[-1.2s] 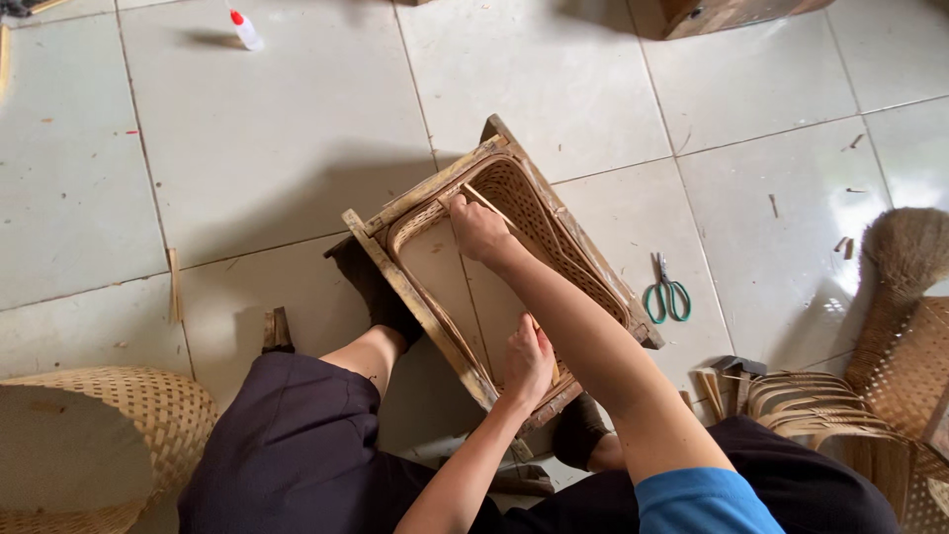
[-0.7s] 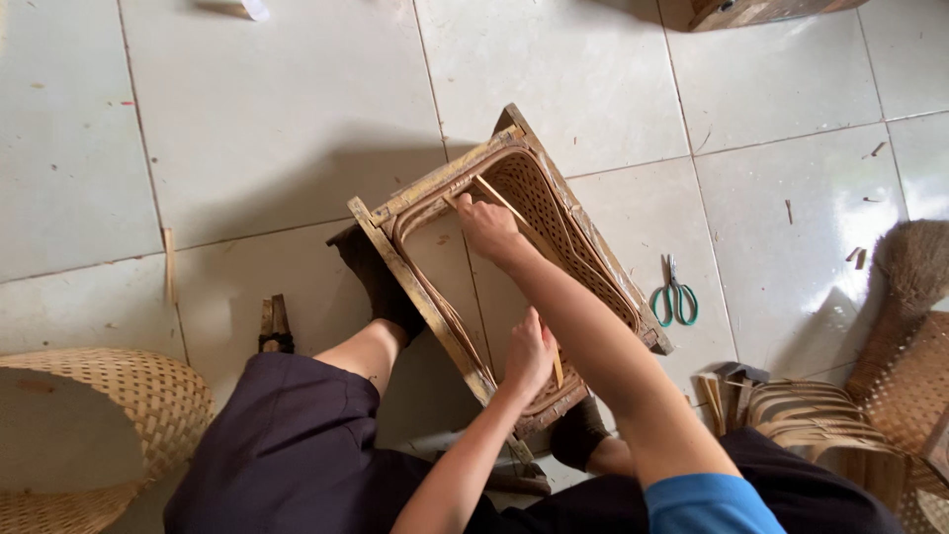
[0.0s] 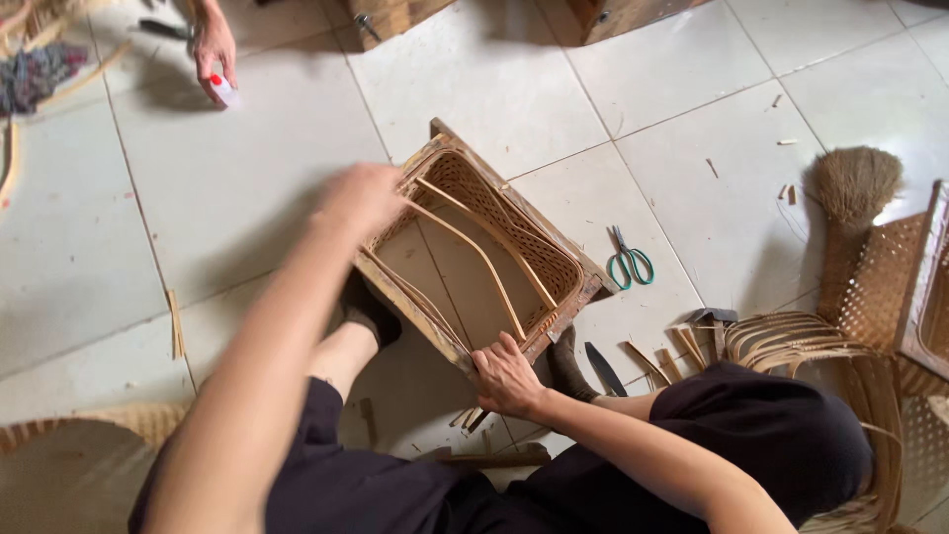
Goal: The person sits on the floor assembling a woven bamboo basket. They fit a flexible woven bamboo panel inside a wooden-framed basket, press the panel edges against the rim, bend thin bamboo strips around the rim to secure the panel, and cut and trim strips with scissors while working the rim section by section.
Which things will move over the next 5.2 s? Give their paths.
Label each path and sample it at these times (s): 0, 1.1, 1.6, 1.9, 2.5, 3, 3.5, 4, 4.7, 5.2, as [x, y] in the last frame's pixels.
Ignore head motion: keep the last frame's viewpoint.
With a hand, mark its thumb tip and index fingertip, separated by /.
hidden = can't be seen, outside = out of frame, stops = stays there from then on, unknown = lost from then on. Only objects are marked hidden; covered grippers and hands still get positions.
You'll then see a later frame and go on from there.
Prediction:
wooden-framed woven basket: [477, 255] [434, 236] [447, 271] [455, 287] [448, 288] [449, 288] [450, 287] [448, 287] [443, 281] [459, 285]
long thin bamboo strip: [477, 252] [469, 215] [475, 234] [481, 244] [479, 236] [479, 236] [479, 236] [479, 236] [504, 224] [500, 209]
short thin bamboo strip: hidden [693, 376] [690, 336] [621, 254] [552, 259] [546, 267] [545, 269] [546, 272] [544, 240] [544, 240]
left hand: [402, 203]/[393, 193] [443, 328]/[443, 292] [498, 350]/[489, 321] [508, 370]/[504, 337] [512, 368]/[503, 341] [512, 370]/[500, 345] [485, 226]/[488, 205] [487, 223]/[483, 212] [463, 246]/[467, 222] [451, 240]/[453, 209]
right hand: [481, 397]/[477, 361] [653, 395]/[661, 386] [672, 305]/[668, 290] [579, 214]/[568, 212] [542, 205]/[537, 216] [526, 214]/[526, 222] [517, 223]/[524, 228] [523, 233]/[526, 233] [607, 261]/[602, 250] [662, 379]/[669, 377]

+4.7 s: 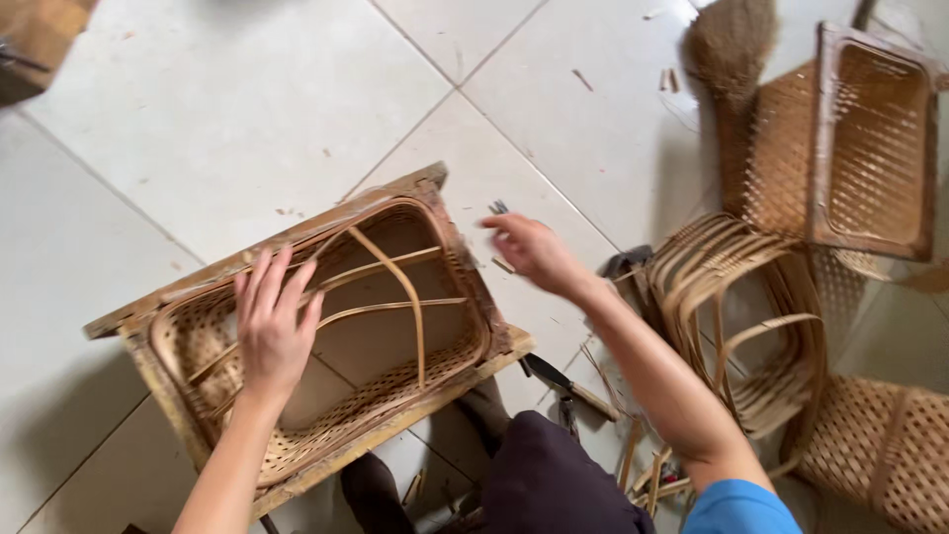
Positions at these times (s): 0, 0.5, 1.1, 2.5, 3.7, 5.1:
wooden-framed woven basket: [319, 338] [341, 332] [346, 320] [361, 315] [357, 321] [343, 323]
long thin bamboo strip: [338, 314] [308, 322] stops
short thin bamboo strip: hidden [608, 295] [452, 327] [239, 386] [377, 388] [406, 309]
left hand: [319, 297]/[310, 268] [301, 295]/[283, 259] [336, 248]/[316, 213] [324, 228]/[323, 207] [334, 248]/[325, 209] [327, 238]/[324, 229]
right hand: [497, 245]/[487, 229] [592, 310]/[598, 305] [391, 247]/[379, 256] [265, 253]/[268, 268] [321, 282]/[316, 310] [353, 245]/[358, 244]

